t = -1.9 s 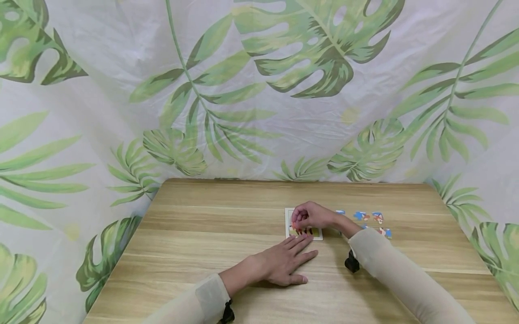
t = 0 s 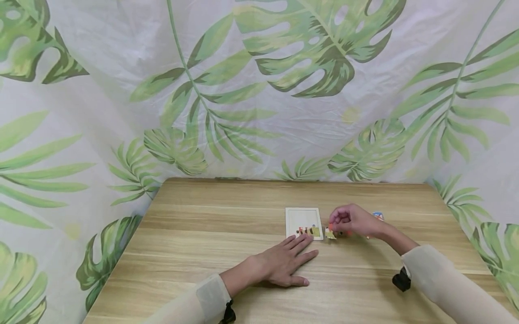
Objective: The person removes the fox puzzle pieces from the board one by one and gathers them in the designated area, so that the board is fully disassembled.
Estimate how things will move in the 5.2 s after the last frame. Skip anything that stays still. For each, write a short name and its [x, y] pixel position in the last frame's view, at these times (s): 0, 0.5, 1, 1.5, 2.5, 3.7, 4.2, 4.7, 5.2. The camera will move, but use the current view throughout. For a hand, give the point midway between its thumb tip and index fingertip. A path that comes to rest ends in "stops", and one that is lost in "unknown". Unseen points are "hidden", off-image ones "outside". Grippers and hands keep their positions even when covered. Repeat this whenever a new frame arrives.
yellow-green puzzle piece with orange patch: [331, 232] [341, 242] [347, 248] stops
right hand: [320, 225] [332, 235] [338, 241] [337, 242] [333, 234] [301, 221] [293, 224] stops

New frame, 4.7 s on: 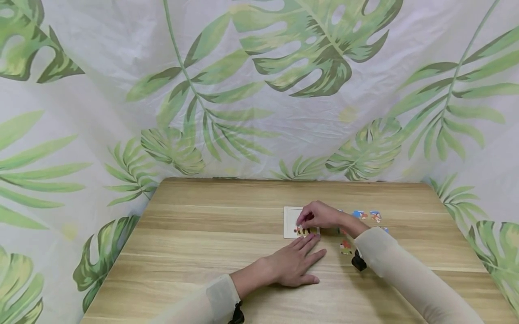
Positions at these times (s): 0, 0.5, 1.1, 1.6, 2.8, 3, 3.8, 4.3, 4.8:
puzzle piece with dark fox legs: [302, 231] [302, 231] [302, 232] [302, 231] [301, 226] [304, 223] [322, 228] [340, 235] [357, 242]
right hand: [290, 225] [289, 226] [289, 226] [290, 226] [290, 220] [292, 217] [310, 221] [328, 228] [344, 235]

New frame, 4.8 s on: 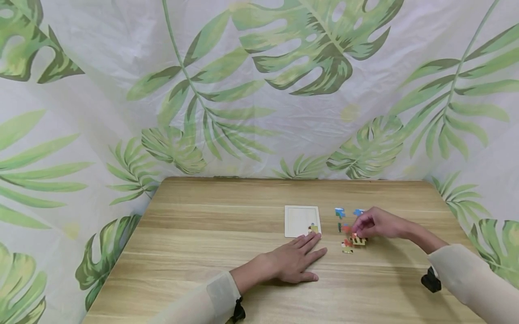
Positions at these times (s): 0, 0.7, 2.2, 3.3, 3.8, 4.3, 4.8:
puzzle piece with dark fox legs: [358, 240] [368, 248] stops
right hand: [345, 233] [355, 242] [347, 235] [308, 224] [304, 226] stops

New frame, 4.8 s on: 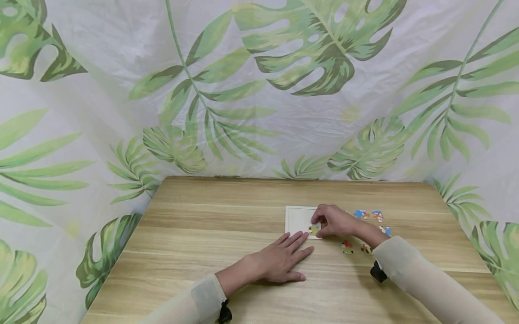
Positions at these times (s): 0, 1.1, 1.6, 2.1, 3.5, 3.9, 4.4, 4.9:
yellow-green corner puzzle piece: [315, 229] [315, 229] [320, 227] [333, 228] [376, 240] [383, 245] [389, 249] [393, 250]
right hand: [304, 228] [305, 225] [311, 221] [323, 223] [364, 235] [372, 239] [377, 242] [380, 245]

